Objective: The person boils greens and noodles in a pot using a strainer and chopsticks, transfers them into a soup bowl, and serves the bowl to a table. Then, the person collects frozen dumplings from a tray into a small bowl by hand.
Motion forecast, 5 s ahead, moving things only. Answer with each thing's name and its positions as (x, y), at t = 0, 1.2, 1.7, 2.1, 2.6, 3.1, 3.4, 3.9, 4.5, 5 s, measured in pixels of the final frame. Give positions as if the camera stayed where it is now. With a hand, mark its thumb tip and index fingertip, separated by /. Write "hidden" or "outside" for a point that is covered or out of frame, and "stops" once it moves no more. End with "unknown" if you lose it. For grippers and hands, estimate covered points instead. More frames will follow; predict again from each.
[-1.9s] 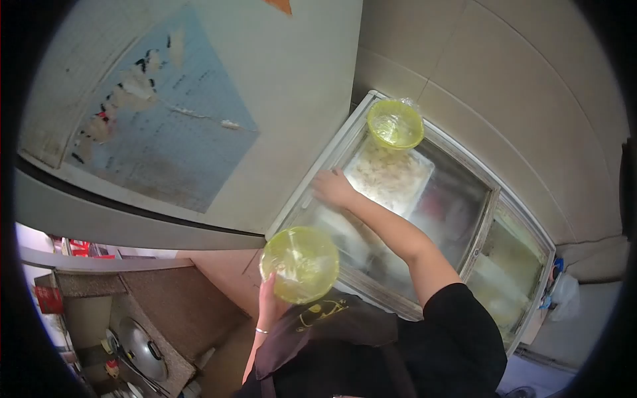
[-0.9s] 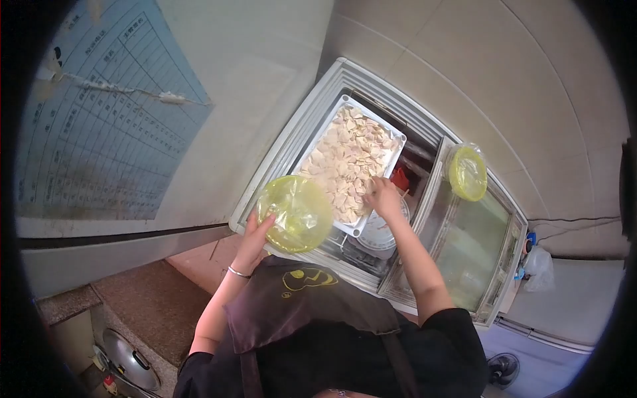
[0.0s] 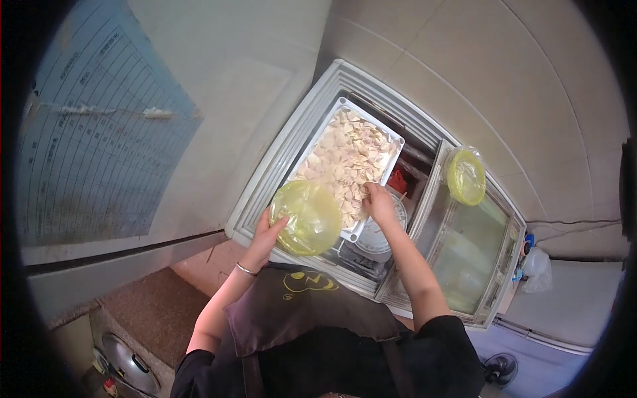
right hand: (367, 199)/(368, 184) (370, 192)/(369, 188) (360, 192)/(358, 181) (362, 181)/(362, 178) (353, 194)/(352, 181) (369, 184)/(369, 172) (357, 201)/(356, 184) (365, 198)/(362, 188) (351, 198)/(350, 181) (356, 194)/(359, 188)

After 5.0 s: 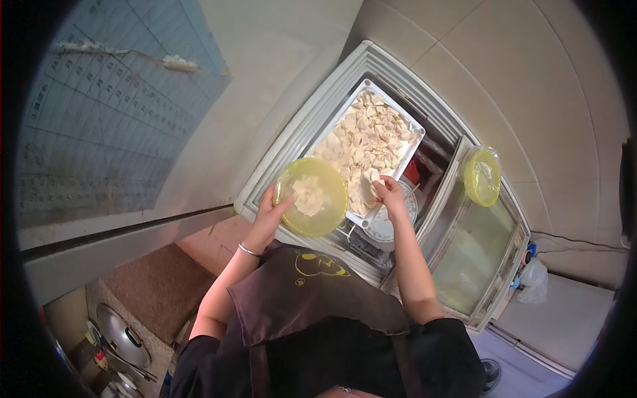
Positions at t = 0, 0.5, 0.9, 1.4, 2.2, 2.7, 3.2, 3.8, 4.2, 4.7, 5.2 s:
yellow bowl lined with plastic: (311, 197) (305, 191) (310, 193) (317, 198) (311, 197) (311, 196) (309, 196) (306, 196) (309, 196) (301, 193) (296, 193)
left hand: (293, 197)/(290, 183) (282, 193)/(279, 180) (287, 193)/(285, 181) (297, 197)/(293, 183) (291, 194)/(288, 180) (290, 193)/(285, 180) (285, 193)/(282, 181) (284, 193)/(279, 180) (287, 193)/(283, 180) (277, 189)/(275, 175) (269, 188)/(268, 178)
right hand: (373, 185)/(375, 179) (359, 184)/(363, 173) (358, 189)/(366, 184) (356, 195)/(353, 183) (357, 185)/(361, 175) (362, 190)/(359, 178) (369, 208)/(366, 201) (356, 207)/(353, 194) (360, 192)/(355, 181) (370, 190)/(368, 187) (344, 191)/(346, 182)

